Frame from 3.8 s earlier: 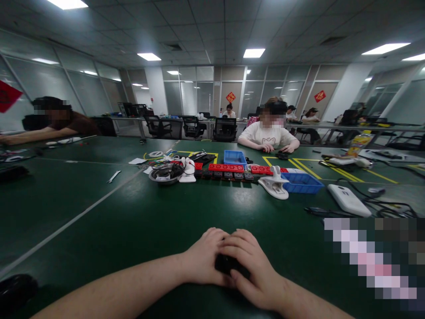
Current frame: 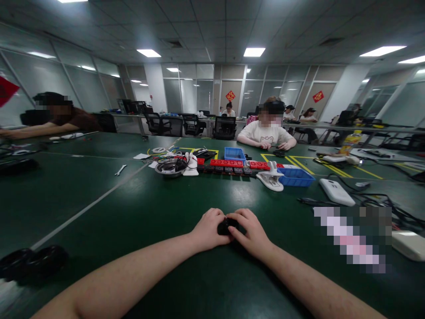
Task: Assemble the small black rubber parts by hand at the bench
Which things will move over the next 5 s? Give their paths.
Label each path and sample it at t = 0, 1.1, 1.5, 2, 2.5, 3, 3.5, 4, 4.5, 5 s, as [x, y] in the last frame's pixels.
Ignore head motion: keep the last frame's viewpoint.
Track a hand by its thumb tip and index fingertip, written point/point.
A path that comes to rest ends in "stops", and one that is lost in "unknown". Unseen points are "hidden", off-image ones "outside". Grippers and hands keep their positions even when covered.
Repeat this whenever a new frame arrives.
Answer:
left hand: [232, 238]/[227, 226] [233, 239]/[227, 226] [233, 240]/[230, 225] [234, 244]/[233, 222] [237, 246]/[228, 224] [232, 243]/[232, 224] [236, 251]/[234, 218] [235, 243]/[230, 228] [235, 247]/[235, 229] [237, 250]/[236, 225]
right hand: [231, 227]/[227, 219] [227, 227]/[231, 221] [233, 227]/[225, 219] [238, 231]/[225, 217] [226, 227]/[233, 221] [235, 230]/[225, 222] [231, 231]/[228, 217] [226, 229]/[232, 224] [238, 234]/[229, 229] [235, 235]/[228, 225]

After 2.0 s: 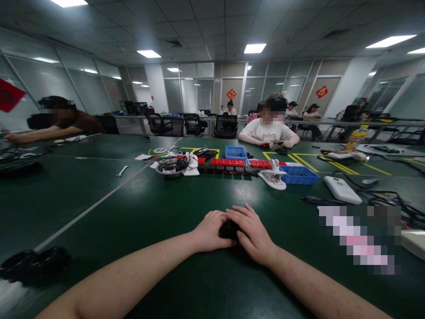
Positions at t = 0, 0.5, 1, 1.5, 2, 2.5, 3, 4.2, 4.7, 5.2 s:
black threaded round part: [226, 232] [229, 233] [226, 232] [230, 234] [231, 233] [228, 235] [229, 235] [227, 222] stops
black ring nut: [230, 229] [234, 228] [231, 229] [235, 229] [235, 229] [234, 233] [236, 231] [247, 218] [244, 217] [241, 219]
left hand: [235, 244]/[234, 222] [238, 246]/[229, 224] [233, 244]/[233, 224] [237, 252]/[235, 218] [236, 243]/[231, 228] [236, 247]/[236, 229] [238, 251]/[237, 225] [232, 232]/[231, 211] [231, 230]/[230, 208] [231, 231]/[231, 204]
right hand: [239, 232]/[226, 217] [227, 228]/[234, 221] [236, 231]/[225, 222] [231, 231]/[229, 217] [227, 230]/[233, 224] [239, 235]/[229, 230] [236, 236]/[229, 225] [242, 217]/[243, 215] [241, 215]/[238, 211] [237, 217]/[235, 214]

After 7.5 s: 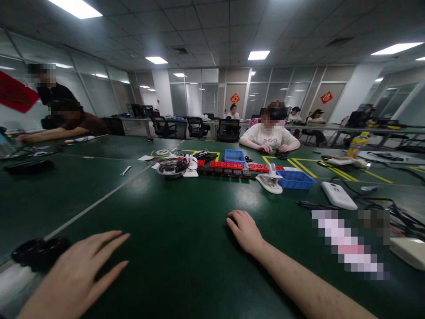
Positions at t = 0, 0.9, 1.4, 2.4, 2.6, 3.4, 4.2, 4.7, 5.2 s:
black threaded round part: hidden [72, 260] [72, 260] [72, 260] [72, 260] [84, 242] [73, 221] [62, 227] [62, 227]
right hand: [228, 219]/[226, 218] [239, 207]/[234, 209] [234, 211]/[230, 216] [236, 209]/[231, 216] stops

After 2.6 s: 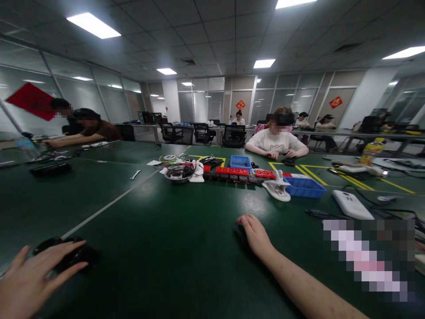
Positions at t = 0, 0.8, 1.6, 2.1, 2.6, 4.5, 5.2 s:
black threaded round part: [88, 257] [98, 242] [89, 221] [79, 226] stops
right hand: [243, 216]/[237, 223] [241, 217]/[237, 225] [240, 218]/[236, 226] [241, 217]/[236, 226] [241, 217]/[236, 226] [377, 311]/[377, 299] [231, 230]/[225, 226]

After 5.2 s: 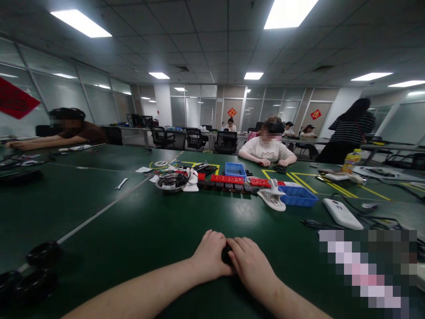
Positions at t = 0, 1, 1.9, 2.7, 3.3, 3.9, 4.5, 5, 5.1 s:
black round part with ring nut: [227, 256] [227, 265] [233, 264] [237, 261] [231, 263] [236, 259] [233, 263] [230, 272] [230, 271]
left hand: [235, 269]/[227, 253] [232, 278]/[237, 266] [235, 282]/[235, 263] [239, 285]/[237, 252] [231, 286]/[231, 262] [238, 289]/[237, 246] [233, 285]/[231, 262] [230, 289]/[246, 265] [232, 290]/[247, 263]
right hand: [232, 250]/[225, 244] [227, 275]/[223, 283] [227, 264]/[227, 256] [239, 272]/[234, 244] [236, 267]/[225, 261] [235, 257]/[234, 242] [231, 257]/[225, 251] [232, 276]/[227, 277] [231, 278]/[227, 277]

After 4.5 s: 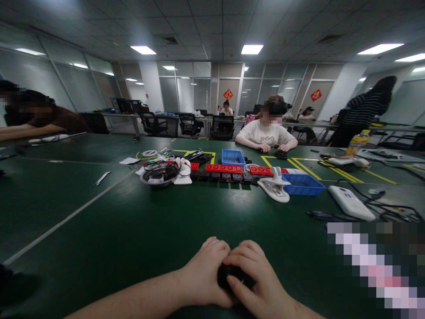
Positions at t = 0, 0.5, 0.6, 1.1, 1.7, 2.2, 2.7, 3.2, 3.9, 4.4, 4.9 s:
black round part with ring nut: [233, 277] [229, 292] [229, 290] [237, 282] [231, 288] [235, 288] [235, 282] [231, 291] [236, 284] [230, 287] [237, 285]
left hand: [233, 302]/[230, 273] [230, 310]/[248, 277] [232, 312]/[249, 275] outside/[231, 271] [230, 316]/[241, 273] outside/[248, 264] outside/[232, 270] [230, 313]/[235, 281] outside/[231, 271] [232, 314]/[236, 279] outside/[243, 262]
right hand: [231, 275]/[223, 267] [232, 304]/[225, 305] [231, 310]/[226, 306] [228, 294]/[231, 271] [237, 293]/[222, 290] [231, 307]/[221, 275] [226, 295]/[232, 272] [240, 296]/[223, 299] [230, 298]/[234, 273] [236, 285]/[222, 284] [238, 310]/[228, 268]

